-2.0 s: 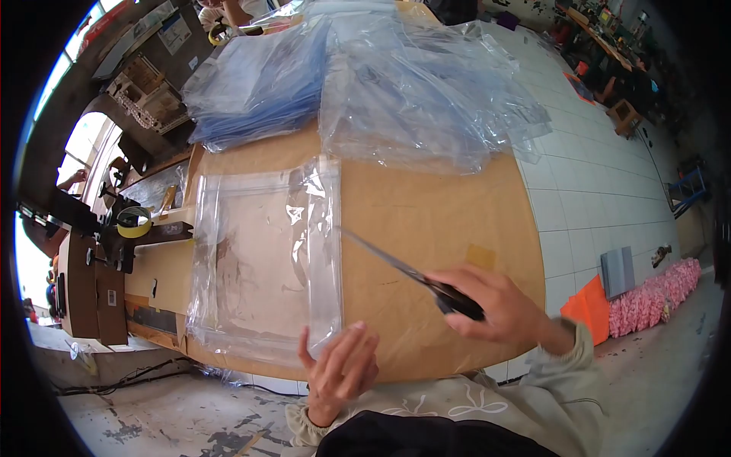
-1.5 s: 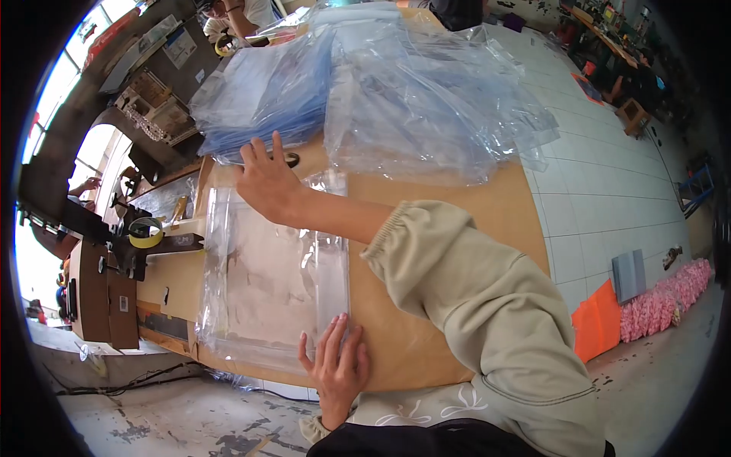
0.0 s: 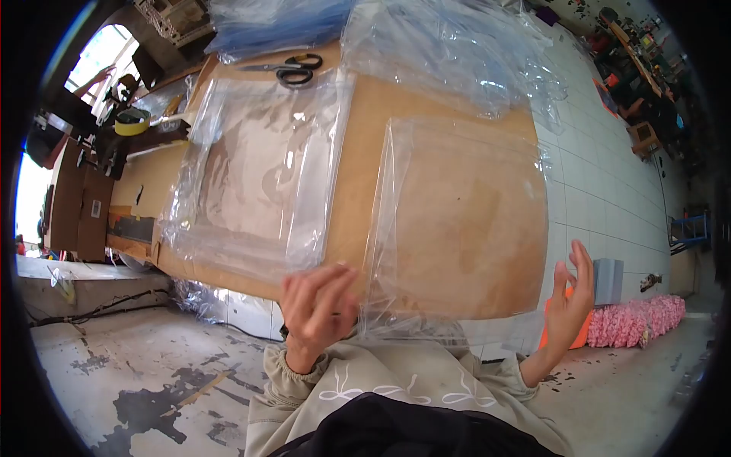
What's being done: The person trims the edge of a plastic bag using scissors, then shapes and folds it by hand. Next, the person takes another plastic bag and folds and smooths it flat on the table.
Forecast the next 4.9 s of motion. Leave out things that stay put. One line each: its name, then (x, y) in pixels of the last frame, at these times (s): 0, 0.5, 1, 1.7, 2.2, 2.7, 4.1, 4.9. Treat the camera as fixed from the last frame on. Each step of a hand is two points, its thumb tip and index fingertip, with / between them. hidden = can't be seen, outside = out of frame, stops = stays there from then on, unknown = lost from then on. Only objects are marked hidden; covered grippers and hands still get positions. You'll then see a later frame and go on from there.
clear plastic bag: (457, 223) (439, 222) (441, 218) (443, 218) (464, 240) (478, 259) (463, 220) (462, 213)
left hand: (354, 290)/(348, 267) (376, 325)/(333, 285) (362, 302)/(347, 282) (346, 294)/(332, 297) (344, 308)/(351, 301) (398, 249)/(368, 194) (361, 274)/(376, 237) (366, 284)/(379, 244)
right hand: (558, 261)/(570, 242) (543, 239)/(544, 222) (483, 310)/(494, 264) (554, 272)/(556, 273) (563, 362)/(550, 343) (485, 364)/(458, 329) (377, 275)/(395, 205) (377, 277)/(393, 208)

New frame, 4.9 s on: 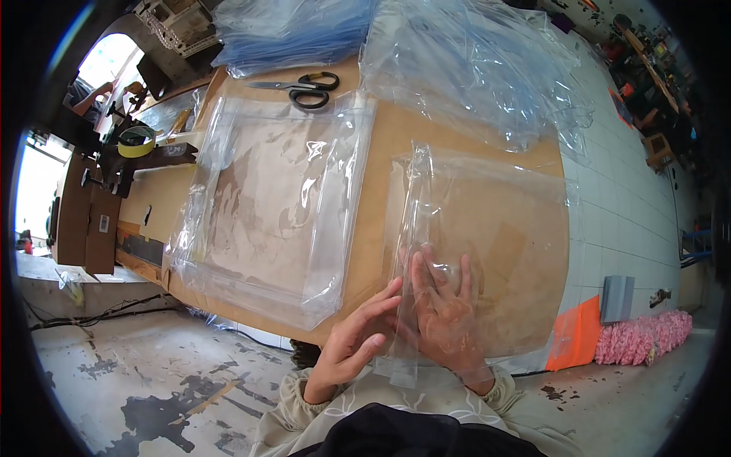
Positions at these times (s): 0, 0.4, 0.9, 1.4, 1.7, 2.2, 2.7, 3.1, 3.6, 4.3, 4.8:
clear plastic bag: (484, 260) (485, 260) (484, 259) (484, 257) (482, 260) (479, 272) (475, 291) (475, 287) (495, 281) (488, 263) (488, 272)
left hand: (384, 337)/(398, 298) (384, 339)/(399, 301) (386, 343)/(402, 306) (388, 344)/(405, 309) (390, 345)/(396, 300) (422, 391)/(409, 321) (401, 394)/(397, 322) (402, 386)/(410, 333) (431, 368)/(464, 344) (423, 409)/(430, 330) (449, 260)/(408, 192)
right hand: (394, 321)/(415, 258) (396, 317)/(414, 257) (398, 314)/(414, 260) (400, 311)/(414, 258) (407, 309)/(419, 255) (410, 302)/(424, 250) unknown

